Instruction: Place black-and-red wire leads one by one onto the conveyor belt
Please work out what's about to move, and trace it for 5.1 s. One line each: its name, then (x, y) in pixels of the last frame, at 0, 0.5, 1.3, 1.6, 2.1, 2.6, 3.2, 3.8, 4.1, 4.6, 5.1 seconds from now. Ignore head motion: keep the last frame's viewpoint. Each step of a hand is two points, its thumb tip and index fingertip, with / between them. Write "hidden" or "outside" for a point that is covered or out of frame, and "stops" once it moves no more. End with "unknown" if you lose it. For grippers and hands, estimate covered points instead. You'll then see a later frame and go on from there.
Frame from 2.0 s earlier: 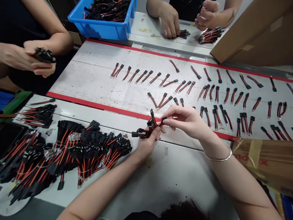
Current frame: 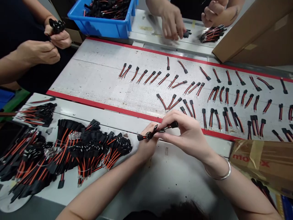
small bunch of black-and-red wire leads: (153, 133) (154, 133) (158, 135) (158, 134) (153, 126) (145, 123) (154, 127) (150, 131) (152, 132) (154, 137) (156, 136)
few black-and-red wire leads: hidden hidden hidden hidden (170, 120) (158, 99) (157, 104) stops
left hand: (161, 128)/(162, 131) (164, 130)/(162, 134) (174, 142)/(170, 143) (174, 142)/(166, 145) (165, 128)/(159, 135) (161, 124)/(162, 122) (165, 128)/(167, 129) (162, 127)/(166, 133) (166, 130)/(164, 140) (167, 135)/(166, 143) (169, 137)/(160, 147)
right hand: (154, 134)/(160, 131) (157, 134)/(160, 131) (165, 140)/(159, 133) (165, 139)/(161, 134) (164, 133)/(160, 119) (152, 100)/(156, 100) (163, 104)/(167, 95) (158, 133)/(161, 132) (159, 134)/(159, 131) (168, 138)/(161, 136) (165, 142)/(157, 136)

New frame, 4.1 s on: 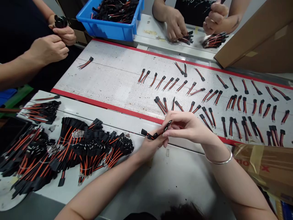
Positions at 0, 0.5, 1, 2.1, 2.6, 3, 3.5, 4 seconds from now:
small bunch of black-and-red wire leads: (155, 133) (157, 138) (159, 137) (163, 137) (161, 139) (161, 140) (160, 120) (153, 100)
left hand: (168, 131)/(166, 141) (170, 136)/(168, 145) (171, 139)/(162, 148) (175, 137)/(179, 135) (174, 135)/(171, 143) unknown
right hand: (163, 135)/(162, 132) (171, 139)/(164, 137) (168, 143)/(160, 137) (166, 140)/(160, 136) (161, 144)/(160, 137) (157, 141)/(157, 138) (216, 112)/(209, 118) unknown

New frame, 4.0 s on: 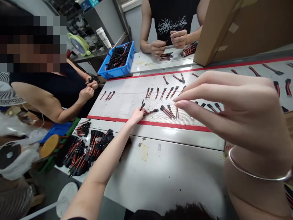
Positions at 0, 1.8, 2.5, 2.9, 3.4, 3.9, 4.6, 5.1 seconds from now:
small bunch of black-and-red wire leads: (145, 109) (152, 107) stops
thick bundle of black-and-red wire leads: (97, 147) (97, 147) (99, 153) (95, 170) (113, 162) (116, 163) (141, 158) (140, 152)
left hand: (145, 108)/(147, 112) (121, 115)/(123, 112) (109, 156)/(105, 153) (101, 166)/(110, 160) (116, 161)/(122, 158) (126, 149)/(128, 151) (152, 153)/(153, 152) (155, 154)/(148, 147)

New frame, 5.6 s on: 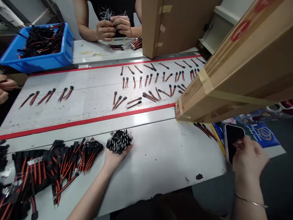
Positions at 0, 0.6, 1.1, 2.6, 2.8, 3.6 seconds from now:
thick bundle of black-and-red wire leads: (119, 141) (125, 118) (127, 115) (110, 116) (107, 110) (111, 122)
left hand: (132, 143)/(128, 141) (137, 119)/(133, 119) (135, 118)/(132, 114) (122, 115)/(118, 113) unknown
right hand: (249, 136)/(243, 146) (129, 118)/(132, 119) (134, 113)/(145, 120) (117, 108)/(121, 110) (114, 105)/(116, 101) (116, 111)/(115, 107)

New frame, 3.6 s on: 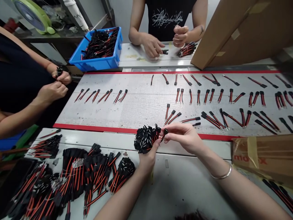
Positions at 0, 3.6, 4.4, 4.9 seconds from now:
black-and-red wire lead: (163, 135) (162, 118) stops
left hand: (160, 139)/(160, 135) (154, 145)/(157, 140) (158, 142)/(154, 136) (155, 137)/(154, 133)
right hand: (164, 137)/(162, 130) (165, 120)/(166, 121) (156, 135)/(153, 133) (153, 133)/(161, 134)

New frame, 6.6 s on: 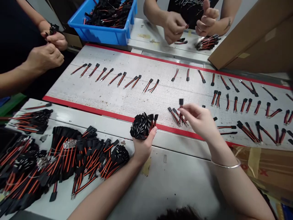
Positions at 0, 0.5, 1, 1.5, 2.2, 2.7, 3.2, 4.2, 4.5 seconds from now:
black-and-red wire lead: (181, 110) (187, 113) (197, 116) stops
black-and-red wire lead: hidden (160, 122) (158, 122) (161, 129) (168, 130) (167, 123) (165, 122) (177, 128) (171, 110)
right hand: (179, 109)/(180, 112) (174, 120)/(165, 122) (173, 120)/(167, 121) (167, 129)/(168, 134) (172, 127)/(169, 133) (171, 123)/(171, 129) (167, 124)/(167, 127) (178, 128)/(177, 132) (167, 120)/(165, 118)

